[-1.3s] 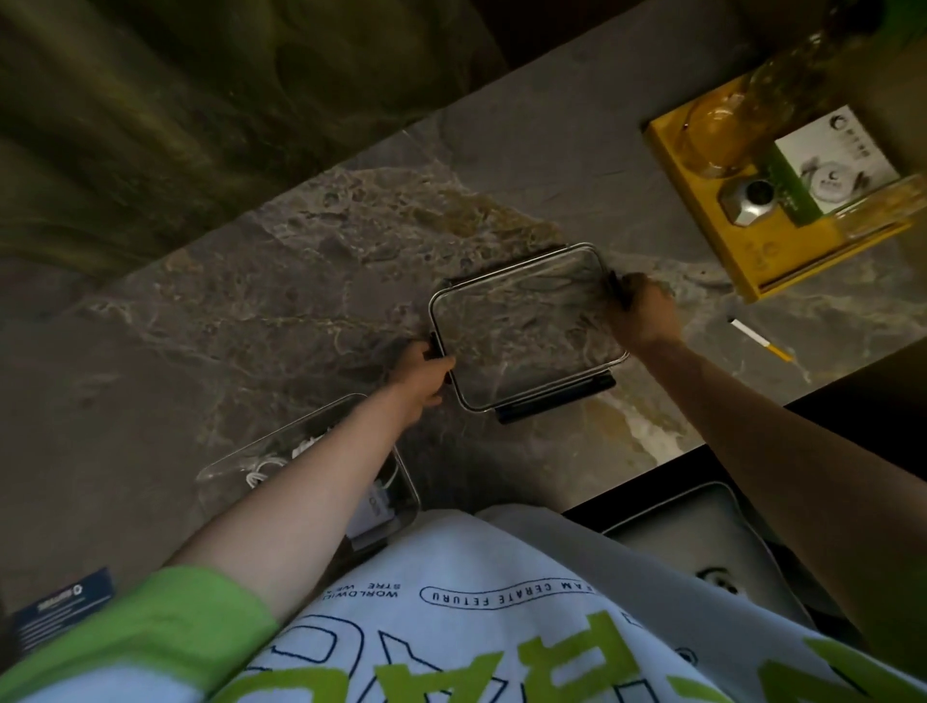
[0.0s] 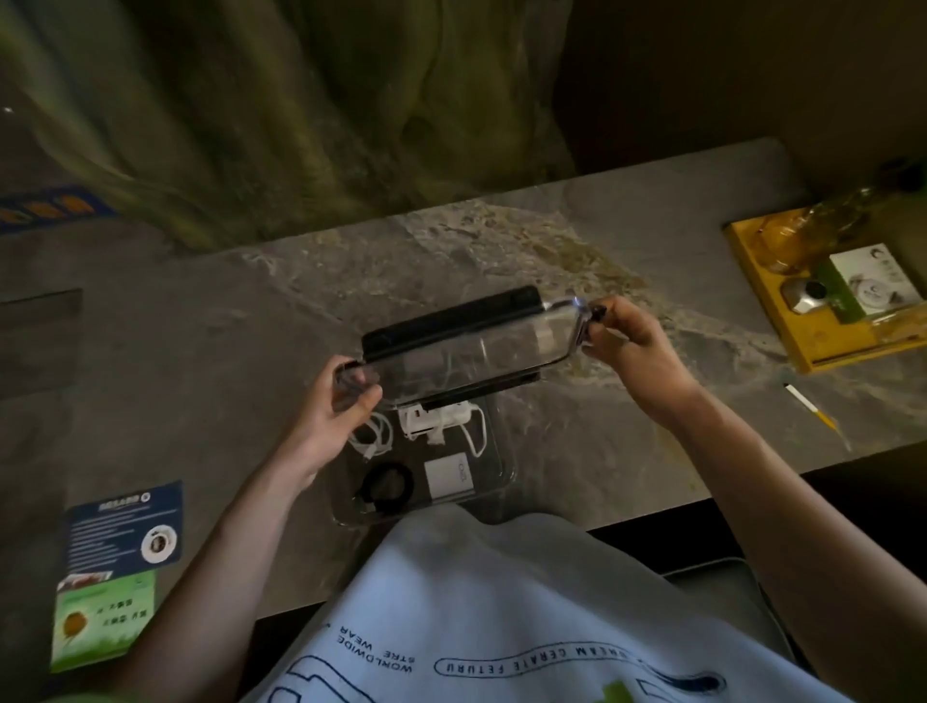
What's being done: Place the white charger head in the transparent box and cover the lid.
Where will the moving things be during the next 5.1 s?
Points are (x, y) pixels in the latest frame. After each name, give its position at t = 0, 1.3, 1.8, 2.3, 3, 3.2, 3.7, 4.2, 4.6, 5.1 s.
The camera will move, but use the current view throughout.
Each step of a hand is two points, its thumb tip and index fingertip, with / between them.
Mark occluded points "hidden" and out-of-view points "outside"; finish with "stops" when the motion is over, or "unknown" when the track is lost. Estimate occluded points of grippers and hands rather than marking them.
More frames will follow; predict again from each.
clear lid with black latches: (463, 352) (408, 447) (412, 441) (413, 434) (414, 442) (415, 442) (411, 443) (408, 416) (407, 406) (401, 409)
transparent box holding chargers and cables: (422, 458) (422, 458) (422, 458) (422, 458) (422, 458) (422, 458) (414, 450) (412, 425) (411, 414) (406, 416)
left hand: (375, 394)/(363, 385) (311, 470)/(300, 452) (310, 472)/(308, 457) (315, 466)/(314, 453) (315, 462)/(314, 443) (315, 462)/(312, 442) (324, 461)/(326, 459) (328, 436)/(308, 425) (330, 428)/(304, 410) (400, 490)/(364, 401)
right hand: (582, 332)/(578, 336) (501, 430)/(494, 402) (503, 419)/(501, 390) (506, 408)/(504, 379) (506, 418)/(509, 384) (507, 418)/(522, 396) (503, 416)/(502, 416) (497, 396)/(493, 396) (494, 386)/(496, 376) (451, 481)/(468, 372)

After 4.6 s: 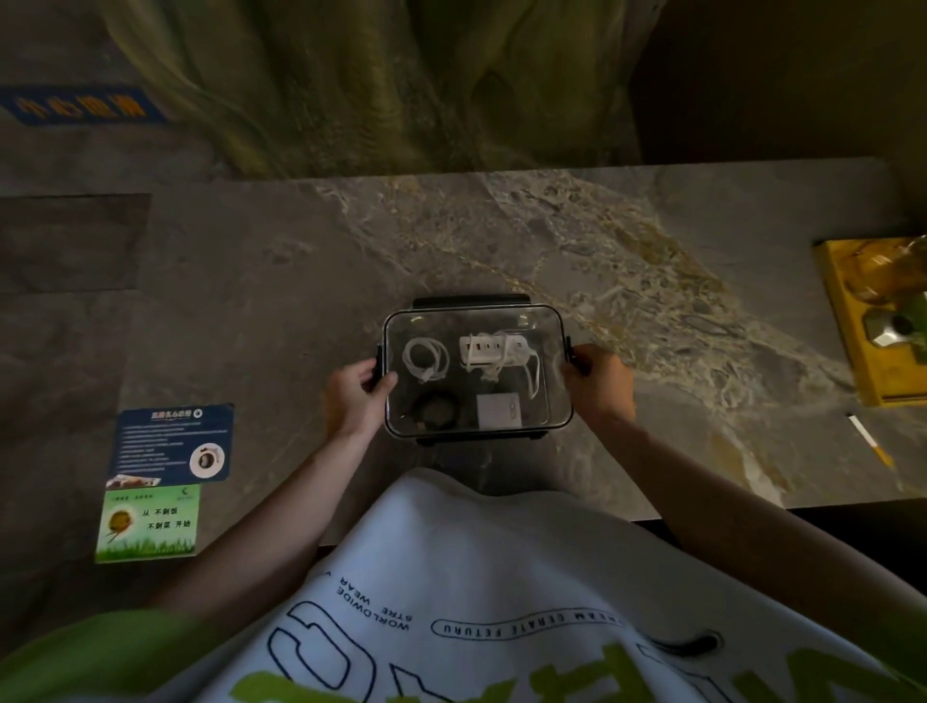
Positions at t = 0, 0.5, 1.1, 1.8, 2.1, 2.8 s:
left hand: (396, 377)/(370, 355) (461, 450)/(435, 357) (453, 450)/(432, 363) (470, 404)/(446, 296) (470, 398)/(448, 294) (470, 394)/(452, 295)
right hand: (567, 365)/(567, 355) (514, 450)/(546, 346) (517, 439)/(550, 352) (493, 390)/(511, 288) (490, 379)/(501, 289) (490, 376)/(505, 289)

